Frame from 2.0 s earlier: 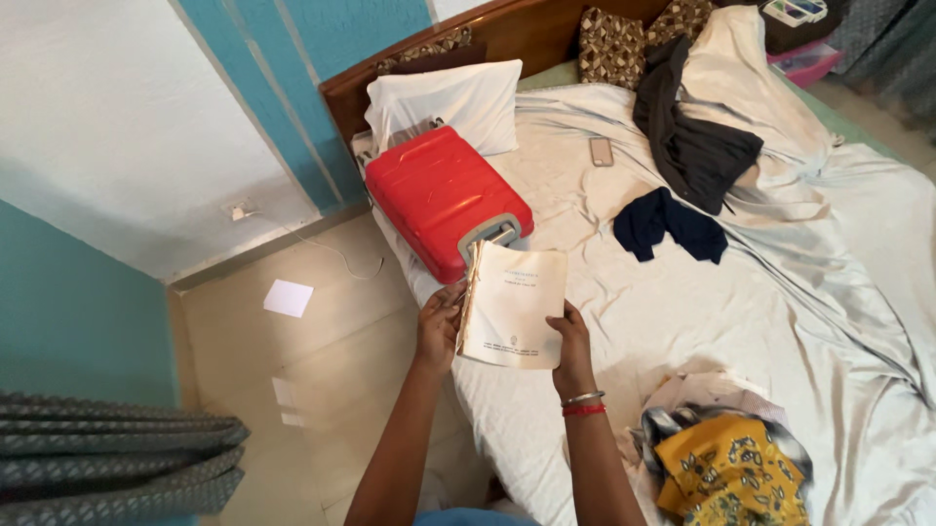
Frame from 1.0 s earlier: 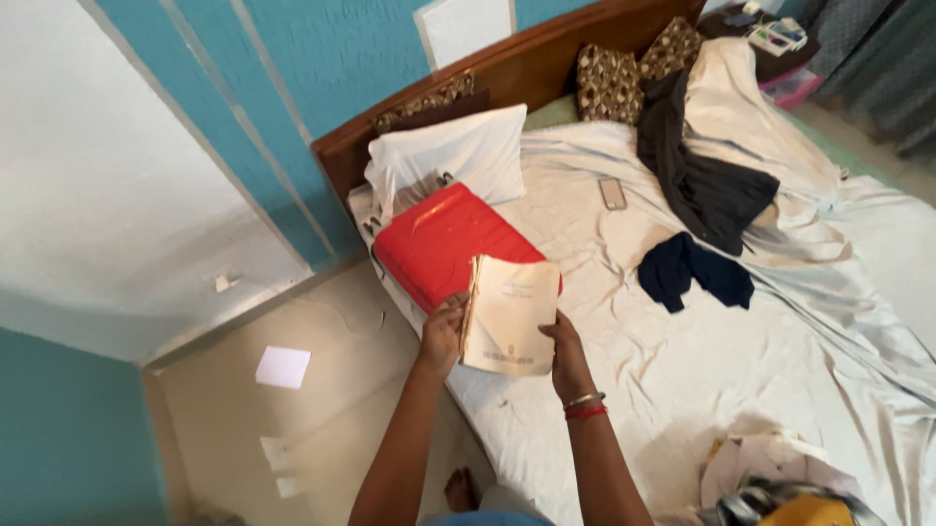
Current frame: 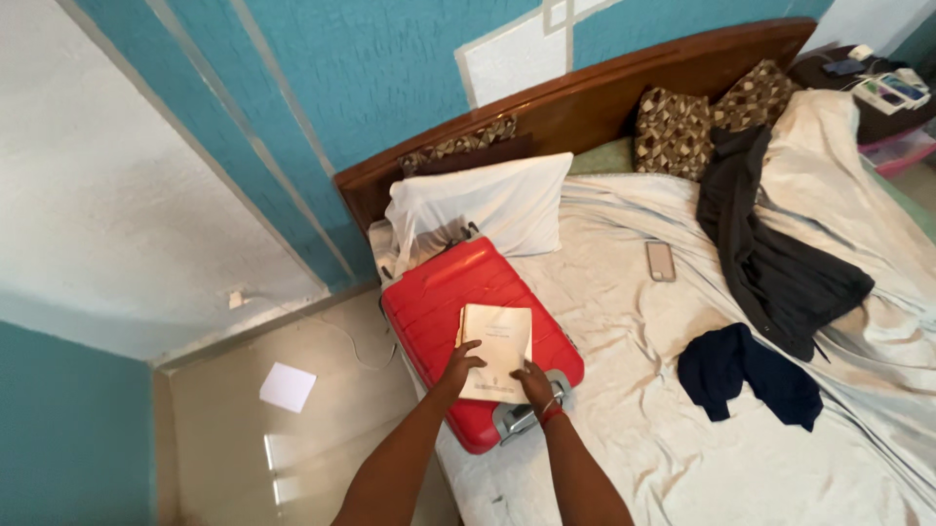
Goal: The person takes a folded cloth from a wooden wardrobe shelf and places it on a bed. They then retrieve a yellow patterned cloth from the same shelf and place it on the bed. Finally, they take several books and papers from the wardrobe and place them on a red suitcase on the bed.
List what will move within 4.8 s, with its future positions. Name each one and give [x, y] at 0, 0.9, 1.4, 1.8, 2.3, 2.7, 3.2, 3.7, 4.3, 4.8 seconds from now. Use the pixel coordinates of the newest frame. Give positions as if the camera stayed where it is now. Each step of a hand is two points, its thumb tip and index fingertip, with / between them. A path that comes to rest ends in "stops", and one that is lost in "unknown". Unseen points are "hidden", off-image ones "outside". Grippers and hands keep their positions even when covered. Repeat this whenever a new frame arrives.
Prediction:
worn cream paperback book: [494, 352] [517, 331] [532, 416] [532, 416] hidden hidden hidden hidden hidden hidden
left hand: [485, 357]/[484, 336] [427, 342]/[416, 317] [268, 397]/[259, 361] outside/[60, 472] outside outside outside outside outside unknown
right hand: [509, 368]/[514, 350] [468, 337]/[488, 310] [349, 367]/[346, 348] [198, 441]/[192, 411] [76, 428]/[71, 407] outside outside outside outside outside

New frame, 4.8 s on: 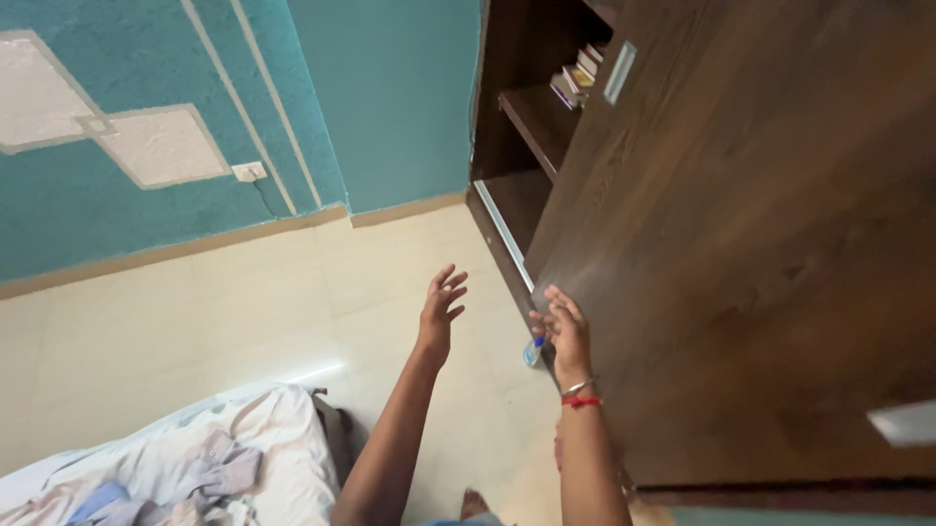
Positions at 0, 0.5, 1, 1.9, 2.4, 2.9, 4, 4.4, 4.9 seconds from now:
left hand: [447, 290]/[452, 267] [422, 220]/[427, 205] [420, 145]/[427, 136] [452, 52]/[454, 49] [456, 22]/[462, 23] outside outside outside outside
right hand: [557, 307]/[552, 291] [517, 230]/[513, 222] [485, 158]/[486, 150] [503, 72]/[503, 69] [516, 51]/[518, 47] [532, 1]/outside outside outside outside

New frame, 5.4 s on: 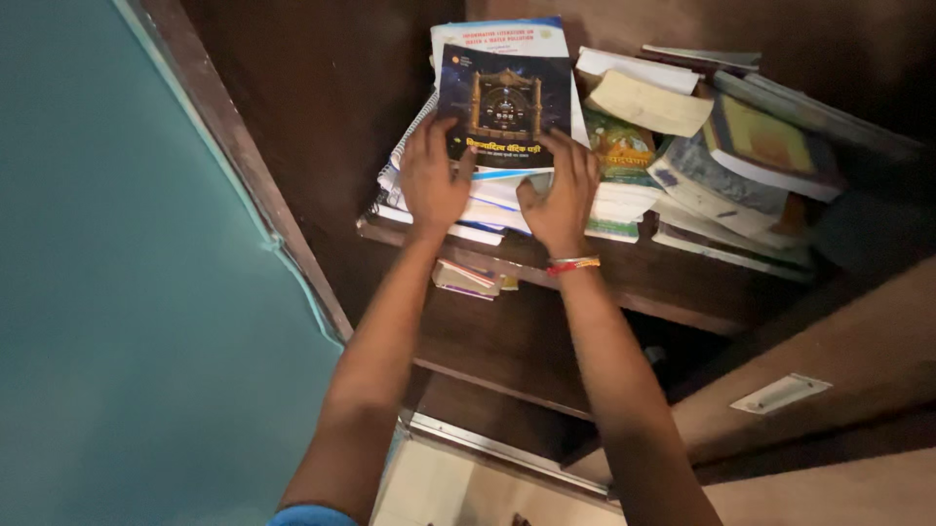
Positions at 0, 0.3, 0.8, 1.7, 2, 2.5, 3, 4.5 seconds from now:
dark blue book with gold clock cover: [505, 108] [500, 119] [493, 117] [559, 205] [618, 271] [796, 462] outside outside
left hand: [473, 153]/[449, 118] [462, 169]/[450, 131] [461, 166]/[455, 141] [459, 262]/[454, 201] [516, 359]/[516, 265] outside/[700, 475] outside outside
right hand: [531, 182]/[543, 138] [544, 177]/[555, 147] [550, 187]/[548, 147] [587, 297]/[657, 251] [659, 401]/[765, 368] outside outside unknown

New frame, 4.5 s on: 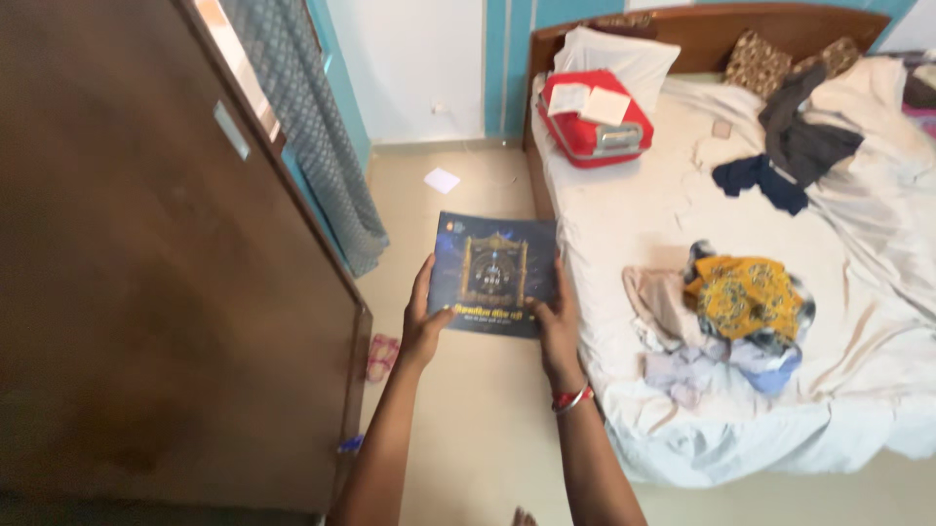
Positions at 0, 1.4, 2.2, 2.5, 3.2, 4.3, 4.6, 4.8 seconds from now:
dark blue book with gold clock cover: [493, 275] [545, 192] [591, 140] [605, 136] [610, 120] [656, 85] [651, 75] [642, 69]
left hand: [451, 312]/[432, 257] [505, 216]/[493, 180] [553, 159]/[549, 124] [566, 154]/[562, 122] [576, 147]/[568, 119] [625, 109]/[617, 83] [622, 95]/[617, 71] [616, 85]/[613, 62]
right hand: [532, 305]/[556, 257] [579, 212]/[602, 180] [615, 159]/[642, 139] [628, 148]/[654, 129] [631, 127]/[656, 106] [677, 92]/[695, 75] [669, 79]/[689, 62] [657, 73]/[679, 60]

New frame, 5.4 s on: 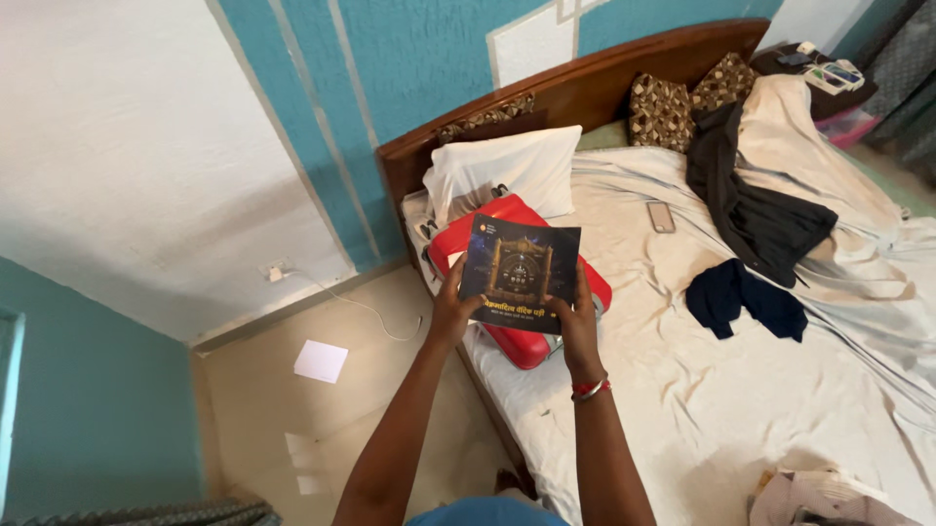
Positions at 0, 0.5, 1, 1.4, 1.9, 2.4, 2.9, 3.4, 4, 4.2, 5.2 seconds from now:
dark blue book with gold clock cover: [519, 273] [540, 267] [523, 249] [531, 238] [550, 235] [548, 244] [547, 234] [581, 219] [629, 246] [629, 246] hidden
left hand: [482, 299]/[465, 254] [502, 295]/[487, 251] [492, 278]/[476, 241] [500, 268]/[485, 232] [521, 261]/[509, 232] [520, 287]/[514, 256] [509, 260]/[494, 243] [483, 219]/[467, 202] [417, 252]/[387, 232] [376, 253]/[344, 234] [189, 298]/[133, 317]
right hand: [550, 300]/[573, 260] [568, 292]/[591, 260] [549, 266]/[567, 240] [554, 258]/[570, 232] [569, 259]/[589, 243] [559, 280]/[572, 254] [556, 256]/[564, 248] [526, 225]/[533, 209] [468, 225]/[465, 209] [425, 223]/[422, 206] [209, 218]/[191, 219]

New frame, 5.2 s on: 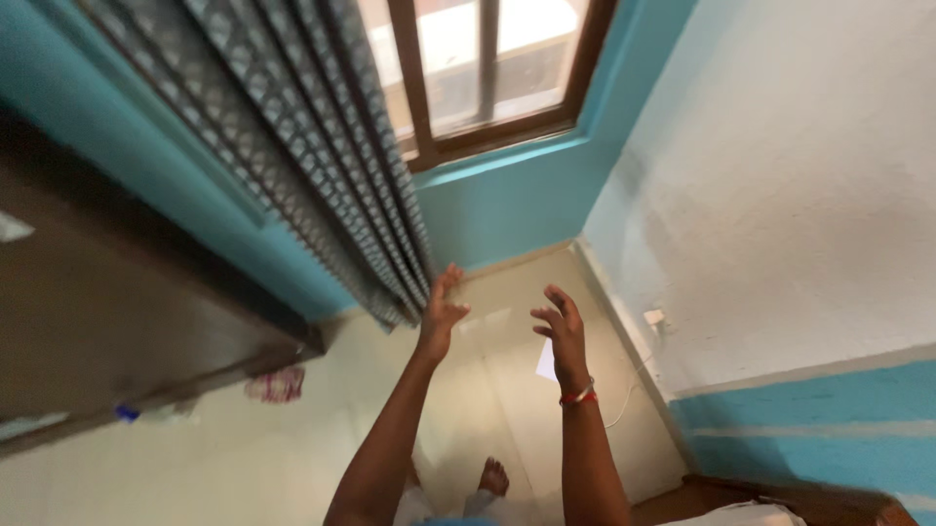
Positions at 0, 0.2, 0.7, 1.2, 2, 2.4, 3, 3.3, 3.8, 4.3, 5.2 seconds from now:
left hand: [468, 304]/[452, 266] [450, 279]/[432, 240] [367, 244]/[346, 215] [239, 276]/[206, 254] [100, 298]/[52, 292] outside outside outside outside outside outside
right hand: [548, 308]/[551, 287] [529, 273]/[530, 254] [451, 221]/[448, 199] [312, 226]/[307, 207] [159, 214]/[150, 203] [46, 206]/[36, 198] outside outside outside outside outside

